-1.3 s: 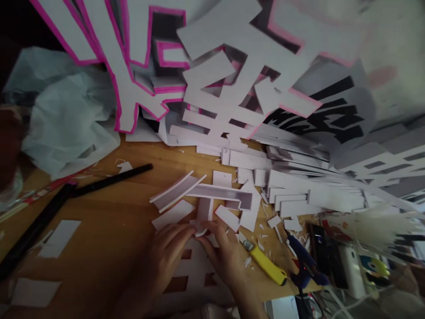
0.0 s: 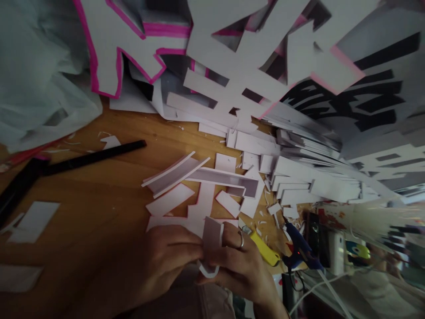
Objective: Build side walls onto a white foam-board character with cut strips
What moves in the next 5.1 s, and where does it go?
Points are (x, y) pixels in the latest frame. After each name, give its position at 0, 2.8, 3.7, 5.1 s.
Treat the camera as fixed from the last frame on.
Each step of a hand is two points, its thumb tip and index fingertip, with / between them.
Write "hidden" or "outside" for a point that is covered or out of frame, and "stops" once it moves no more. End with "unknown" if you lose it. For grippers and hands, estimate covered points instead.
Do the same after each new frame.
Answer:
short white foam-board strip: (211, 245) (202, 202) (237, 259) (330, 302)
yellow utility knife: (262, 245) hidden (263, 248) (310, 296)
left hand: (194, 252)/(208, 260) (182, 211)/(192, 208) (242, 246)/(224, 242) (342, 305)/(330, 282)
right hand: (200, 282)/(200, 262) (199, 214)/(200, 208) (269, 257)/(276, 246) outside/(310, 292)

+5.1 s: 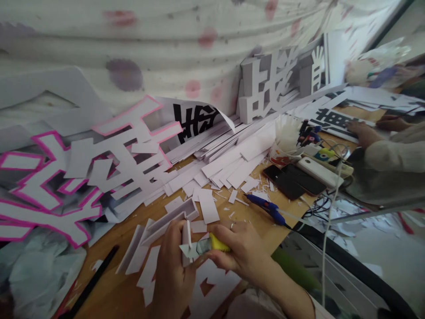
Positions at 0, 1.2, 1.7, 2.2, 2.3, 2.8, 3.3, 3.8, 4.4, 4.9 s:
short white foam-board strip: (187, 241) (183, 259) (171, 269) (176, 279) (173, 277) (161, 242) (158, 242) (164, 243) stops
yellow utility knife: (214, 243) (212, 213) (228, 208) (240, 217) stops
left hand: (192, 237)/(194, 230) (185, 244)/(190, 239) (175, 248)/(190, 253) unknown
right hand: (207, 259)/(209, 242) (200, 212)/(208, 215) (230, 215)/(230, 208) (178, 272)/(192, 282) (172, 267)/(186, 277) (162, 243)/(170, 249) (162, 241)/(169, 248) (168, 240)/(169, 248) (168, 240)/(174, 250) (168, 240)/(174, 249)

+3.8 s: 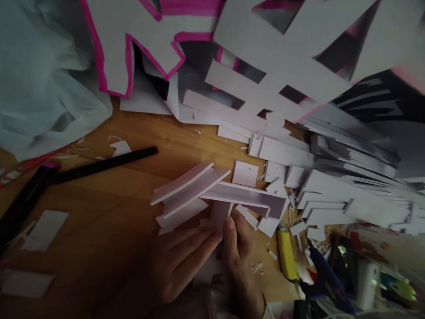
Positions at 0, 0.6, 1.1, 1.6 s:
left hand: (201, 255)/(221, 239) (203, 255)/(222, 241) (202, 257)/(224, 240) (199, 246)/(214, 233)
right hand: (226, 220)/(217, 227) (225, 220)/(220, 234) (225, 219)/(221, 233) (222, 215)/(225, 235)

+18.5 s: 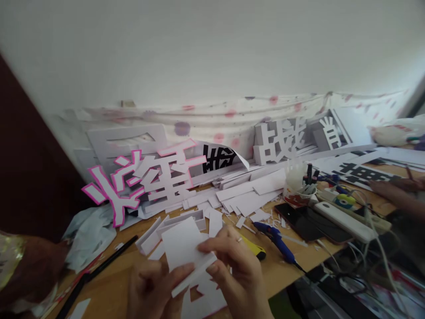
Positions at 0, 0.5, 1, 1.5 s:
short white foam-board strip: (187, 253) (186, 274) (182, 266) (195, 291)
right hand: (209, 264)/(199, 253) (196, 311)/(199, 294) (195, 300)/(193, 288) (201, 297)/(199, 290)

